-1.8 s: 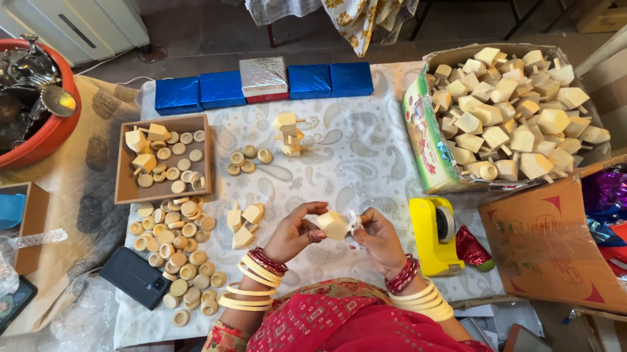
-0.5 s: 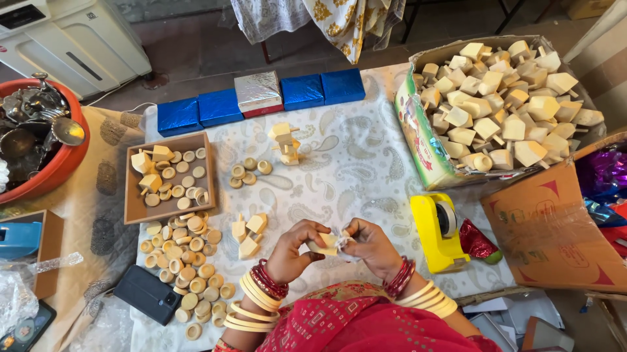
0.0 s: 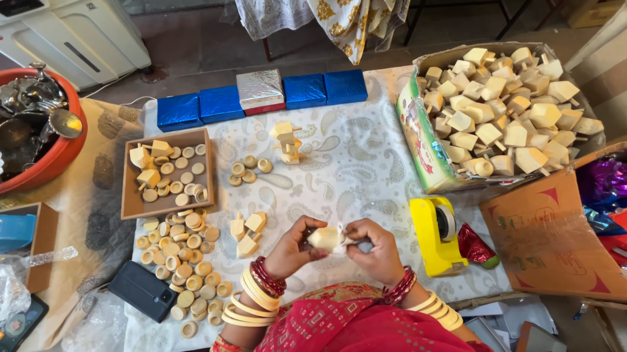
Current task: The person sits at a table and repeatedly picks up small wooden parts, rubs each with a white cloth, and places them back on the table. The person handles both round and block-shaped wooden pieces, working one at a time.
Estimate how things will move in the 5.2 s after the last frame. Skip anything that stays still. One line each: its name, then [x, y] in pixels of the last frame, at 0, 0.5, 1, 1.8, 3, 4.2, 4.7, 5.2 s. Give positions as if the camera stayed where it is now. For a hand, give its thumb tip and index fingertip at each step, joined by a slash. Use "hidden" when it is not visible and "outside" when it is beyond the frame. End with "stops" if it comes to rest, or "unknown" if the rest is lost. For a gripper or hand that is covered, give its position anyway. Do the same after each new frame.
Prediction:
small white cloth: [341, 241] [333, 246] [358, 227] [357, 238] [353, 237] [356, 233] [315, 218] [332, 225]
block-shaped wooden spinning top: [324, 238] [317, 241] [305, 220] [279, 119] stops
block-shaped wooden spinning top: [256, 221] [256, 221] [256, 221] [256, 221] hidden [272, 222] [316, 228] [314, 216]
left hand: [324, 249]/[325, 231] [321, 249]/[322, 232] [313, 236]/[312, 209] [279, 134]/[276, 113] [291, 123]/[270, 112] [282, 228]/[267, 212] [303, 208]/[321, 210] [303, 210]/[314, 206]
right hand: [349, 248]/[351, 240] [342, 254]/[347, 246] [359, 225]/[361, 224] [357, 235]/[357, 235] [354, 234]/[354, 234] [355, 232]/[356, 232] [318, 238]/[316, 214] [337, 230]/[334, 220]

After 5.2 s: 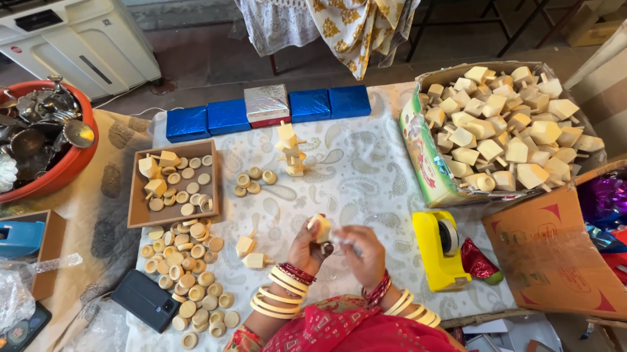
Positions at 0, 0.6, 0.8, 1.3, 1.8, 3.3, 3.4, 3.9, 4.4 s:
small white cloth: [337, 238] [322, 264] [340, 237] [341, 258] [329, 250] [333, 239] [328, 241] [338, 242] [340, 243]
block-shaped wooden spinning top: [319, 228] [318, 232] [328, 238] [317, 234] [317, 234] [322, 243] [323, 246] [322, 254] [335, 261]
left hand: [308, 222]/[318, 218] [300, 224]/[322, 218] [308, 223]/[333, 223] [308, 227]/[313, 217] [316, 233]/[317, 222] [310, 228]/[328, 221] [311, 228]/[330, 222] [338, 264]/[333, 229] [341, 273]/[324, 221]
right hand: [342, 243]/[339, 232] [332, 265]/[324, 262] [339, 247]/[337, 226] [342, 257]/[336, 249] [333, 259]/[327, 249] [331, 256]/[335, 228] [327, 263]/[327, 229] [350, 257]/[341, 240] [349, 238]/[330, 235]

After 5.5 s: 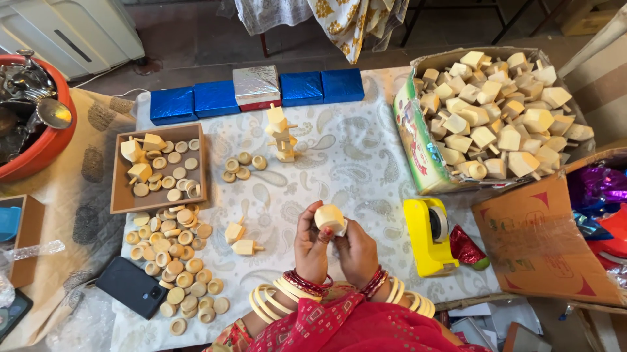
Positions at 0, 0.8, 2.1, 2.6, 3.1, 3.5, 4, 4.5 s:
small white cloth: [343, 228] [353, 256] [324, 240] [320, 252] [315, 256] [337, 236] stops
block-shaped wooden spinning top: [329, 219] [330, 230] [310, 227] [307, 230] [297, 233] [277, 187] [283, 177] [284, 172]
left hand: [326, 226]/[316, 203] [326, 234]/[333, 211] [307, 231]/[308, 214] [298, 235]/[304, 218] [289, 240]/[300, 218] [283, 195]/[272, 183] [283, 184]/[276, 169] [279, 186]/[272, 173]
right hand: [335, 232]/[335, 222] [342, 236]/[334, 239] [321, 240]/[324, 237] [320, 241]/[312, 239] [315, 240]/[305, 242] [339, 238]/[344, 231] stops

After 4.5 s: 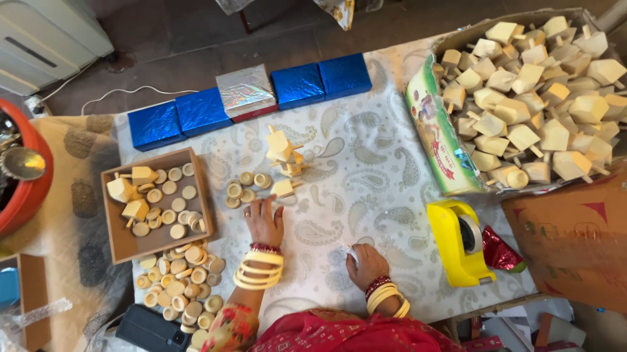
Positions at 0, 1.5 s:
small white cloth: [350, 253] [330, 249]
left hand: [280, 207]/[271, 194] [277, 269]/[262, 247]
right hand: [350, 256]/[354, 249] [330, 260]/[327, 232]

